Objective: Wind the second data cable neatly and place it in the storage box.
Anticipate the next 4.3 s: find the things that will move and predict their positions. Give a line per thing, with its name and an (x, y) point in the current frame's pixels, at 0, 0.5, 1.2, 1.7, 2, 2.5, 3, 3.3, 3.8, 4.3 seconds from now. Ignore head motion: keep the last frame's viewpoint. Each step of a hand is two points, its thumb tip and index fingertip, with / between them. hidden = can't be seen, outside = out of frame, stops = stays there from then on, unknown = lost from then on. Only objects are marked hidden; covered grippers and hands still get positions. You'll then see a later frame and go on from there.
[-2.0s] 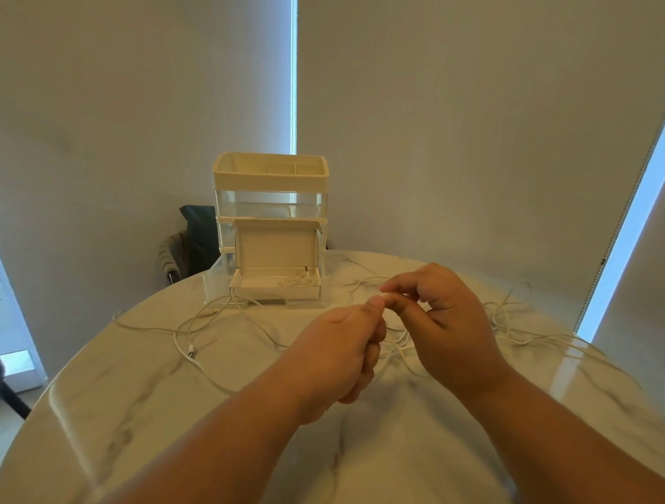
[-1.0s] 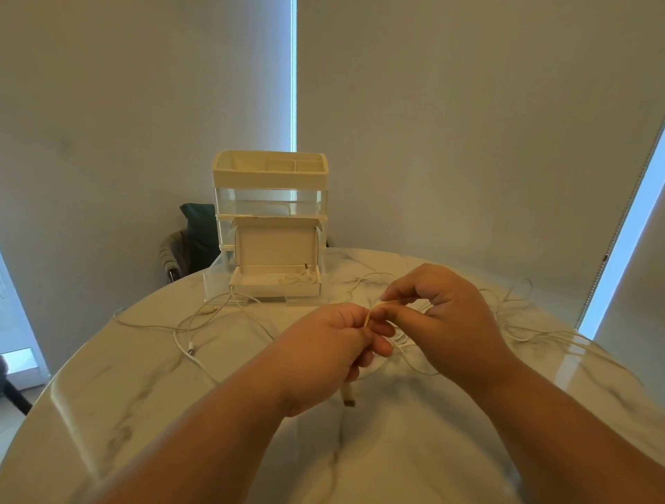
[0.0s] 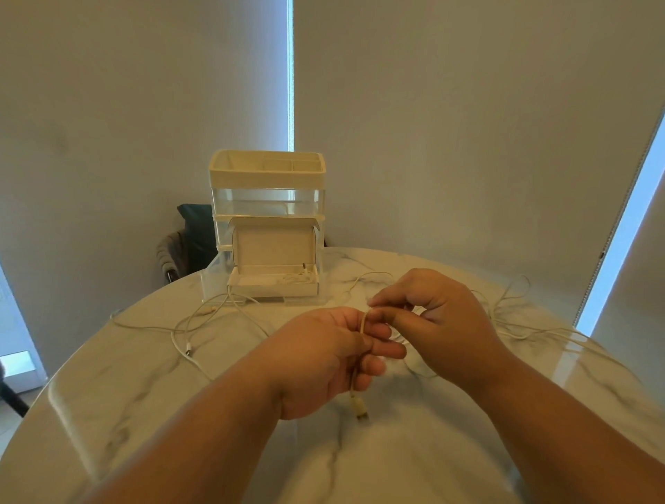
white USB data cable: (363, 322) (372, 312) (371, 311) (361, 301) (348, 334) (328, 309) (330, 314) (353, 295) (339, 314) (343, 313)
left hand: (369, 346)/(392, 340) (377, 321)/(385, 345) (374, 334)/(388, 355) (343, 297)/(368, 283) (327, 270)/(354, 254) (309, 256)/(345, 254) (309, 256)/(347, 256) (315, 263)/(340, 272) (324, 268)/(355, 267) (327, 267)/(355, 270)
right hand: (377, 308)/(368, 303) (376, 304)/(379, 298) (380, 299)/(381, 304) (366, 310)/(359, 329) (344, 333)/(322, 335) (340, 332)/(341, 337) (340, 342)/(342, 347) (336, 345)/(337, 349) (353, 339)/(349, 340) (357, 338)/(350, 335)

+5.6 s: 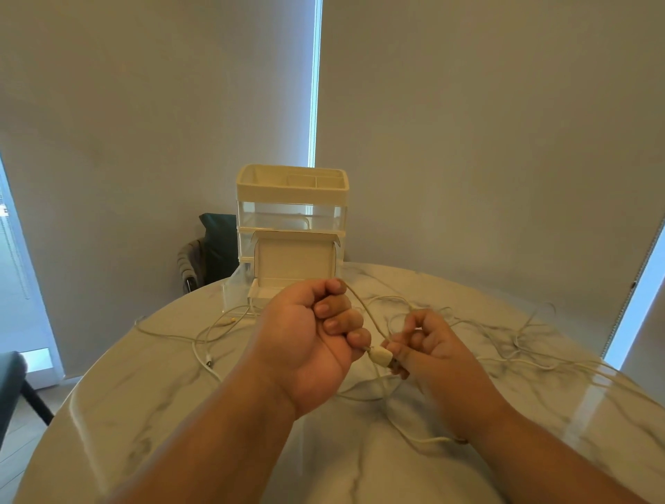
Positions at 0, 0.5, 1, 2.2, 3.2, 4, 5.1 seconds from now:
white USB data cable: (371, 318) (339, 340) (340, 373) (413, 353) (408, 335) (398, 348) (341, 356)
left hand: (339, 290)/(337, 289) (313, 274)/(329, 265) (328, 287)/(343, 274) (397, 360)/(413, 375) (410, 341)/(422, 374) (387, 385)/(413, 376) (317, 268)/(330, 269)
right hand: (388, 349)/(395, 340) (355, 384)/(333, 373) (338, 411)/(340, 441) (389, 356)/(402, 342) (410, 341)/(383, 350) (414, 351)/(390, 364) (351, 393)/(340, 381)

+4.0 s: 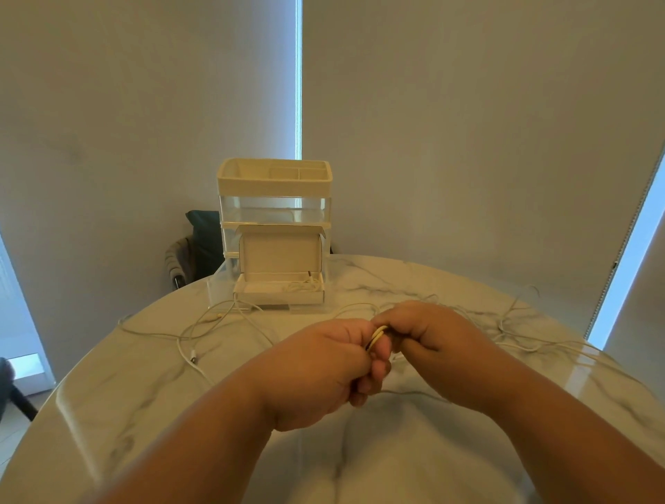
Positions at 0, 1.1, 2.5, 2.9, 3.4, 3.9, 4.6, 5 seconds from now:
white USB data cable: (376, 336) (319, 346) (321, 307) (315, 306) (363, 298) (330, 319) (324, 316) (322, 345)
left hand: (365, 373)/(389, 363) (294, 259)/(306, 259) (302, 272)/(317, 262) (293, 273)/(306, 263) (359, 316)/(383, 313) (314, 282)/(335, 279) (303, 278)/(324, 271) (315, 283)/(317, 262)
right hand: (393, 338)/(369, 352) (330, 382)/(319, 370) (341, 334)/(381, 368) (339, 334)/(376, 369) (357, 343)/(364, 364) (338, 342)/(325, 355) (344, 333)/(335, 354) (341, 370)/(346, 383)

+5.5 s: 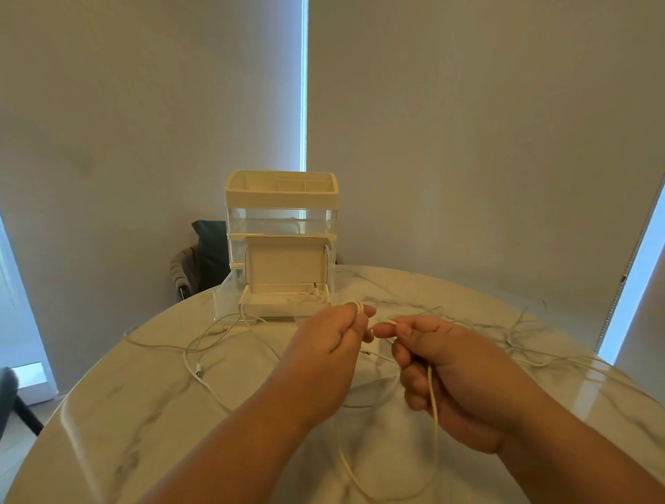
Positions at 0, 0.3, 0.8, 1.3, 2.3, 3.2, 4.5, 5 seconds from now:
white USB data cable: (361, 309) (381, 329) (387, 344) (394, 346) (366, 363) (363, 333) (311, 326) (325, 335)
left hand: (362, 314)/(382, 321) (378, 341)/(388, 359) (390, 352)/(401, 375) (380, 323)/(403, 341) (370, 313)/(400, 336) (337, 299)/(355, 304) (287, 295)/(300, 286) (317, 290)/(331, 286)
right hand: (394, 331)/(371, 339) (406, 323)/(392, 340) (409, 314)/(404, 320) (402, 321)/(391, 333) (374, 344)/(362, 367) (360, 370)/(374, 352) (309, 418)/(283, 396) (362, 366)/(374, 388)

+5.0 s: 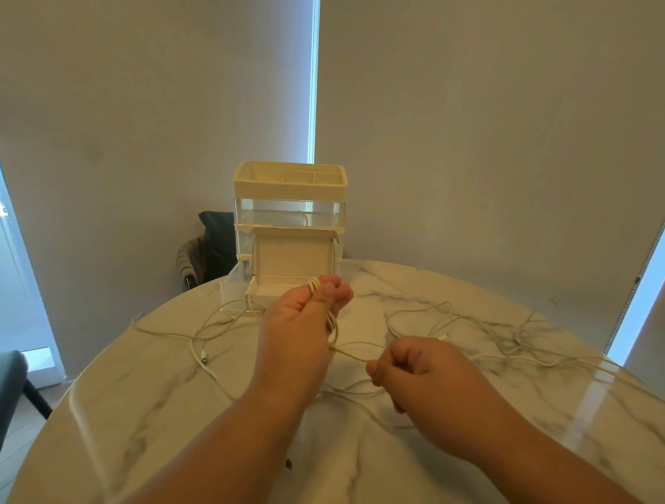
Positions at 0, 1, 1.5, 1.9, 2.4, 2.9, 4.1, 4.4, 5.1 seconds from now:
white USB data cable: (334, 327) (375, 363) (367, 394) (380, 398) (411, 356) (367, 330) (322, 297) (326, 303) (354, 323)
left hand: (326, 282)/(340, 278) (385, 327)/(405, 355) (389, 361)/(405, 378) (412, 380)/(425, 388) (400, 327)/(420, 354) (351, 280)/(372, 281) (305, 254)/(326, 245) (314, 269)/(329, 256) (357, 290)/(367, 278)
right hand: (371, 359)/(382, 382) (391, 334)/(384, 350) (390, 340)/(384, 349) (397, 352)/(395, 341) (406, 326)/(406, 332) (367, 368)/(355, 374) (349, 377)/(331, 376) (338, 382)/(319, 375) (375, 344)/(367, 347)

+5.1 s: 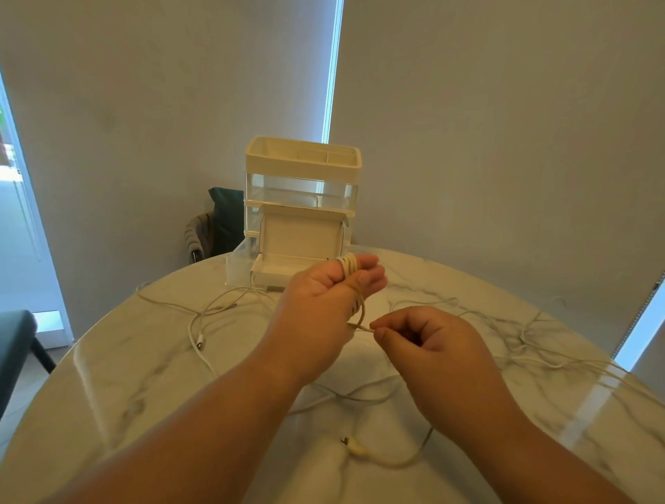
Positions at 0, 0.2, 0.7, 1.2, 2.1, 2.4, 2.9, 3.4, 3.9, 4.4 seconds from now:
white USB data cable: (359, 303) (334, 291) (314, 284) (379, 299) (388, 342) (396, 328) (405, 335) (359, 285) (384, 320) (369, 325)
left hand: (365, 270)/(376, 259) (321, 259)/(336, 251) (299, 252)/(316, 246) (385, 306)/(403, 305) (398, 347)/(409, 371) (399, 333)/(405, 378) (395, 296)/(404, 335) (338, 250)/(350, 263) (375, 285)/(383, 306) (378, 283)/(383, 303)
right hand: (379, 327)/(370, 329) (368, 336)/(366, 343) (356, 347)/(361, 361) (377, 344)/(360, 342) (401, 338)/(382, 338) (426, 308)/(416, 303) (412, 316)/(398, 312) (381, 340)/(366, 342) (383, 328)/(384, 280) (378, 320)/(364, 323)

